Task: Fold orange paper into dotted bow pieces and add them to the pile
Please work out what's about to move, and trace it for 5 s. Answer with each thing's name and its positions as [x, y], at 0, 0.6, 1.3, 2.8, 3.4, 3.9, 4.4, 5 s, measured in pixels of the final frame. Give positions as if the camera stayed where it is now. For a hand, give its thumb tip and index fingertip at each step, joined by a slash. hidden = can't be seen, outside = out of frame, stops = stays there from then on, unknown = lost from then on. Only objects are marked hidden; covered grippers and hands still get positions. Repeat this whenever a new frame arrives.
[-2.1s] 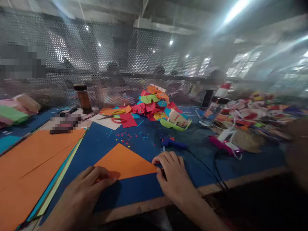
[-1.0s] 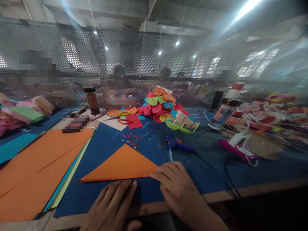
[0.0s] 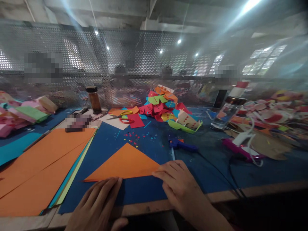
left hand: [127, 218]/[121, 183] [106, 213]/[106, 181] [95, 196]/[103, 184] [113, 187]/[113, 187] [114, 171]/[111, 177] [112, 171]/[108, 175] [106, 170]/[103, 175] [107, 170]/[101, 175]
right hand: [165, 177]/[151, 174] [166, 176]/[151, 174] [162, 174]/[152, 175] [141, 173]/[143, 174] [141, 171]/[145, 172] [144, 169]/[149, 171] [153, 166]/[159, 170] [157, 167]/[163, 169]

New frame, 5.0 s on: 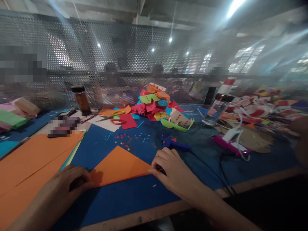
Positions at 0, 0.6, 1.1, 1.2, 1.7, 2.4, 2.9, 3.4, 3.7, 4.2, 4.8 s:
left hand: [94, 178]/[88, 184] [90, 178]/[86, 185] [87, 178]/[84, 184] [85, 178]/[84, 185] [82, 177]/[80, 184] [85, 181]/[86, 183] [79, 191]/[91, 186] [96, 213]/[98, 183] [102, 221]/[103, 183] [111, 221]/[112, 184] [122, 217]/[118, 181]
right hand: [149, 169]/[155, 172] [152, 167]/[156, 170] [154, 167]/[158, 170] [155, 166]/[159, 170] [156, 166]/[158, 171] [158, 167]/[160, 171] [159, 166]/[159, 169] [161, 166]/[159, 169] stops

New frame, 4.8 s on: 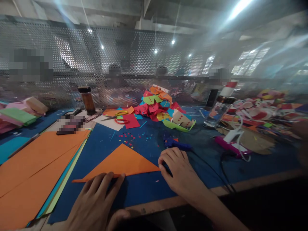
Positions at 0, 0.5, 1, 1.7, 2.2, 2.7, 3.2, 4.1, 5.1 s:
left hand: [127, 209]/[123, 177] [127, 209]/[123, 180] [124, 214]/[122, 179] [125, 211]/[123, 178] [103, 210]/[105, 179] [86, 199]/[96, 185] [92, 183]/[97, 184] [96, 172]/[94, 181] [109, 173]/[106, 180]
right hand: [164, 163]/[161, 167] [125, 190]/[123, 175] [133, 188]/[130, 174] [153, 179]/[146, 172] [155, 178]/[148, 172] [154, 175]/[149, 175] [152, 170]/[152, 174] [145, 166]/[148, 169] [145, 167]/[149, 168]

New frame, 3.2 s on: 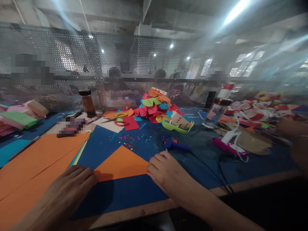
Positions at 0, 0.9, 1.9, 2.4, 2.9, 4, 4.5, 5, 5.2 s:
left hand: [93, 184]/[97, 185] [96, 173]/[94, 182] [109, 174]/[106, 181] [110, 172]/[105, 178] [106, 171]/[104, 175] [96, 171]/[94, 177] [92, 172]/[91, 177] [91, 173]/[89, 178] [88, 173]/[89, 178]
right hand: [151, 170]/[151, 174] [145, 166]/[148, 170] [144, 168]/[149, 169] [141, 169]/[144, 171] [143, 168]/[149, 170] [151, 165]/[155, 169] [152, 165]/[157, 168] [155, 164]/[157, 167] [158, 164]/[157, 166]

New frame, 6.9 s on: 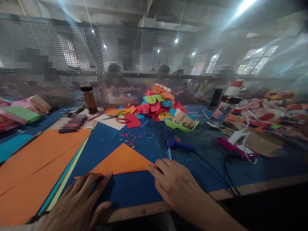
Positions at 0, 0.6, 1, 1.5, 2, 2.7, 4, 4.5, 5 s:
left hand: [106, 200]/[111, 177] [116, 198]/[116, 175] [123, 202]/[119, 176] [129, 200]/[124, 175] [129, 201]/[123, 175] [130, 202]/[125, 176] [84, 197]/[94, 187] [109, 170]/[111, 177] [110, 170]/[109, 177]
right hand: [156, 176]/[150, 173] [142, 186]/[141, 173] [133, 189]/[134, 174] [124, 190]/[126, 174] [136, 184]/[138, 173] [141, 184]/[137, 171] [136, 181]/[132, 172] [135, 175]/[136, 175] [135, 170]/[136, 172]

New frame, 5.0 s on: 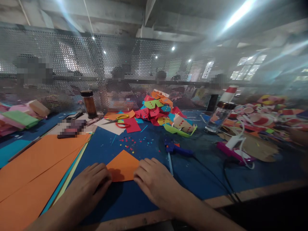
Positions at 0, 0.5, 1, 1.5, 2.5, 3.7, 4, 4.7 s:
left hand: [110, 177]/[109, 184] [110, 174]/[108, 180] [109, 173]/[109, 181] [105, 175]/[110, 182] [109, 194]/[124, 181] [107, 202]/[115, 185] [94, 209]/[99, 199] [94, 212]/[100, 189]
right hand: [135, 176]/[136, 178] [137, 172]/[139, 174] [142, 172]/[141, 174] [149, 173]/[143, 174] [159, 177]/[145, 175] [129, 190]/[126, 179] [136, 187]/[132, 179] [140, 178]/[140, 179]

